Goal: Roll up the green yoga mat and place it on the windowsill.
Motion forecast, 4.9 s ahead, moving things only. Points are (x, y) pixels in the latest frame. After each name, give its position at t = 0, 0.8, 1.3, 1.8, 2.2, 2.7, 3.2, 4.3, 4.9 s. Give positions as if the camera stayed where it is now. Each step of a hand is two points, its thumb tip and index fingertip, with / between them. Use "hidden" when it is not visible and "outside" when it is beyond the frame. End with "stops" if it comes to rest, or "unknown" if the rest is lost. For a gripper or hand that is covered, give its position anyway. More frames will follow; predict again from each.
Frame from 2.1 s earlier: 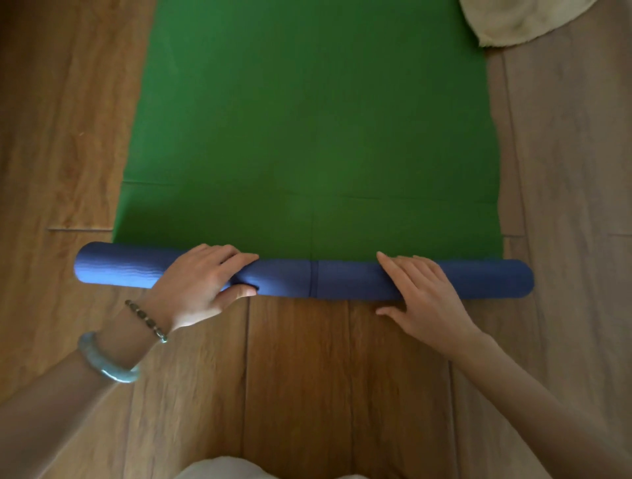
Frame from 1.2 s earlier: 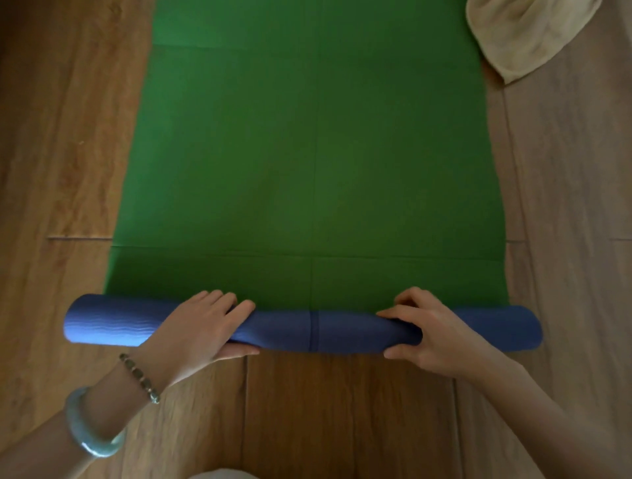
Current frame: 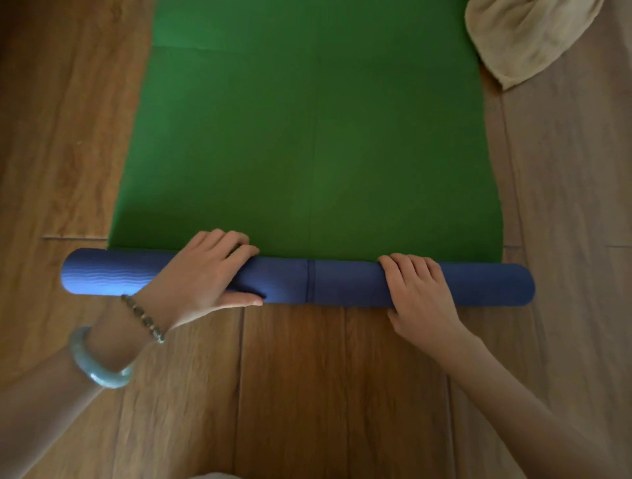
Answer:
green and blue yoga mat: (309, 178) (304, 216) (304, 207) (307, 193) (306, 184) (304, 205) (303, 214) (301, 192) (308, 160)
left hand: (265, 297)/(248, 254) (242, 365)/(239, 319) (256, 358)/(249, 294) (249, 322)/(255, 271) (250, 318)/(244, 254) (221, 364)/(237, 303) (231, 372)/(244, 302) (248, 315)/(241, 250) (237, 286)/(252, 216)
right hand: (394, 314)/(388, 265) (387, 377)/(378, 316) (380, 344)/(372, 295) (383, 346)/(370, 275) (384, 321)/(371, 265) (371, 342)/(350, 287) (385, 365)/(371, 307) (385, 309)/(372, 256) (390, 288)/(378, 234)

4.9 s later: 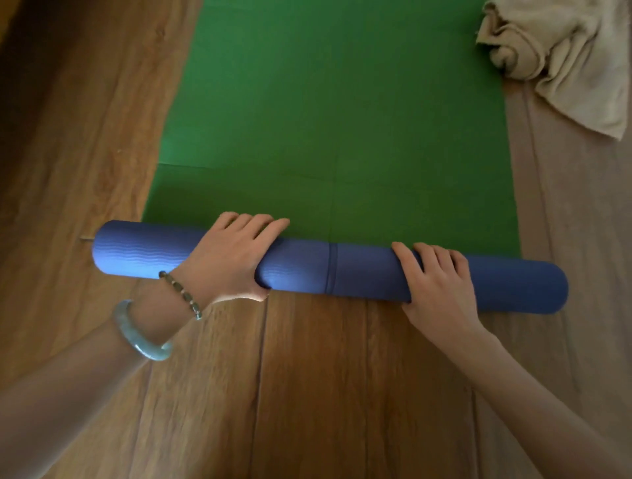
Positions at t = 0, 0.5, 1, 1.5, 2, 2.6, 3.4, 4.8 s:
green and blue yoga mat: (336, 173) (338, 193) (335, 216) (326, 209) (329, 194) (330, 182) (326, 212) (325, 174)
left hand: (261, 294)/(278, 226) (251, 318)/(270, 262) (246, 358)/(274, 298) (246, 355)/(274, 273) (264, 323)/(273, 262) (270, 303)/(283, 240) (274, 356)/(293, 299) (256, 307)/(268, 226)
right hand: (413, 304)/(403, 249) (417, 337)/(402, 279) (420, 366)/(400, 295) (414, 350)/(404, 287) (419, 339)/(410, 269) (412, 301)/(399, 243) (405, 382)/(385, 297) (392, 297)/(381, 232)

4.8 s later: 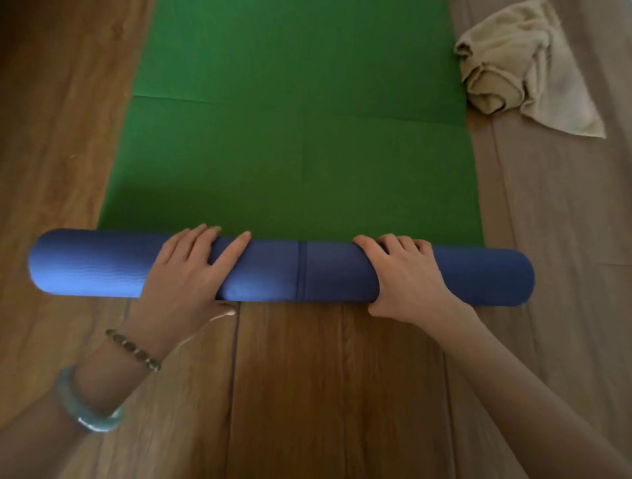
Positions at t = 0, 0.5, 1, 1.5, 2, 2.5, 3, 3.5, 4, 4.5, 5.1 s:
green and blue yoga mat: (294, 178) (296, 159) (294, 171) (289, 212) (297, 196) (294, 186) (299, 172) (296, 184) (298, 216) (298, 198) (300, 179)
left hand: (227, 317)/(237, 233) (230, 288)/(246, 207) (204, 312)/(221, 240) (198, 399)/(213, 294) (216, 336)/(241, 267) (227, 320)/(230, 242) (233, 292)/(246, 216) (207, 314)/(228, 238) (210, 363)/(249, 287) (228, 365)/(242, 258) (239, 307)/(256, 208)
right hand: (366, 300)/(354, 235) (378, 293)/(372, 224) (378, 314)/(371, 244) (377, 365)/(349, 293) (378, 350)/(369, 268) (375, 316)/(359, 244) (372, 296)/(363, 229) (363, 309)/(350, 238) (368, 377)/(363, 291) (364, 331)/(345, 251) (367, 306)/(358, 235)

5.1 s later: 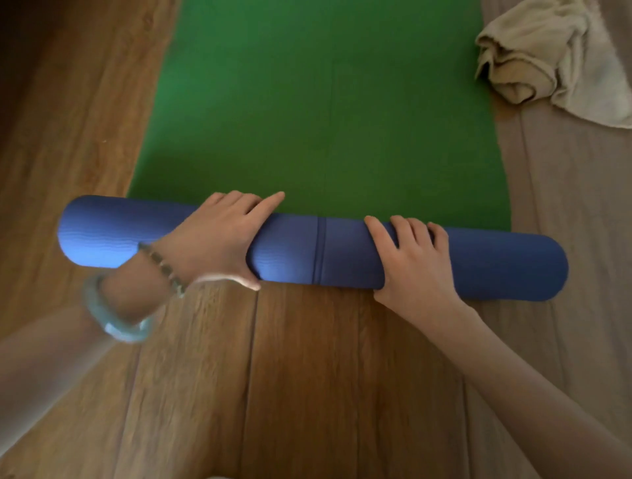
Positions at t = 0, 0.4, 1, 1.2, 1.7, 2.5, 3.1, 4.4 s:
green and blue yoga mat: (321, 166) (323, 162) (325, 198) (322, 192) (326, 180) (328, 168) (331, 206) (335, 178)
left hand: (258, 290)/(277, 194) (245, 281)/(265, 207) (255, 331)/(286, 260) (257, 326)/(282, 235) (239, 299)/(261, 222) (244, 281)/(259, 207) (252, 339)/(284, 260) (252, 292)/(263, 214)
right hand: (384, 295)/(377, 224) (376, 280)/(364, 205) (374, 352)/(375, 271) (380, 337)/(373, 258) (374, 317)/(371, 229) (389, 295)/(384, 221) (392, 354)/(366, 266) (382, 302)/(371, 217)

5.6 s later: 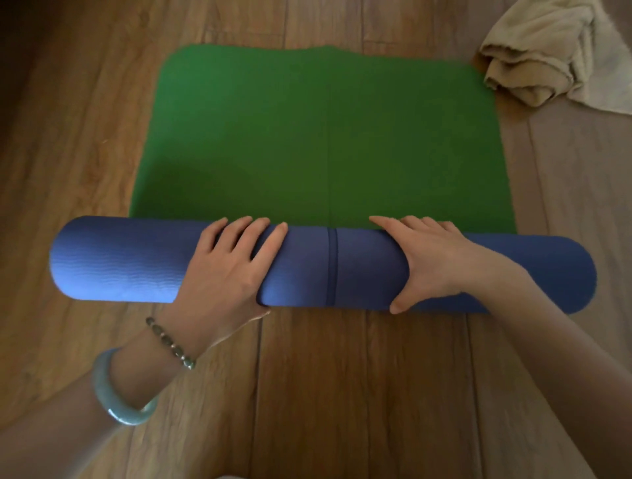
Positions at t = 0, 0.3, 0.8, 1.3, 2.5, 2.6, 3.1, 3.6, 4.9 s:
green and blue yoga mat: (326, 196) (327, 184) (328, 189) (323, 249) (317, 218) (319, 215) (324, 270) (328, 268) (328, 230)
left hand: (268, 309)/(274, 227) (273, 293)/(288, 201) (256, 295)/(276, 210) (258, 355)/(291, 273) (255, 326)/(269, 222) (254, 322)/(270, 221) (248, 359)/(270, 264) (257, 337)/(297, 259) (256, 282)/(285, 190)
right hand: (387, 309)/(371, 210) (391, 300)/(390, 215) (385, 294)/(378, 208) (392, 351)/(370, 251) (392, 314)/(388, 229) (392, 308)/(385, 222) (397, 362)/(372, 262) (387, 380)/(386, 271) (381, 281)/(366, 186)

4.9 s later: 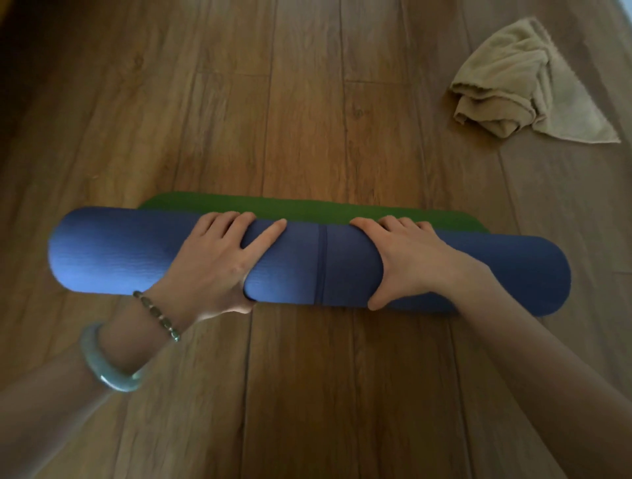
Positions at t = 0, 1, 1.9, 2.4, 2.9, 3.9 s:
green and blue yoga mat: (312, 259) (315, 288) (312, 259) hidden hidden hidden
left hand: (242, 313)/(270, 221) (275, 368)/(286, 255) (273, 310)/(280, 218) unknown
right hand: (364, 308)/(347, 216) (360, 322)/(337, 232) (359, 316)/(365, 281) unknown

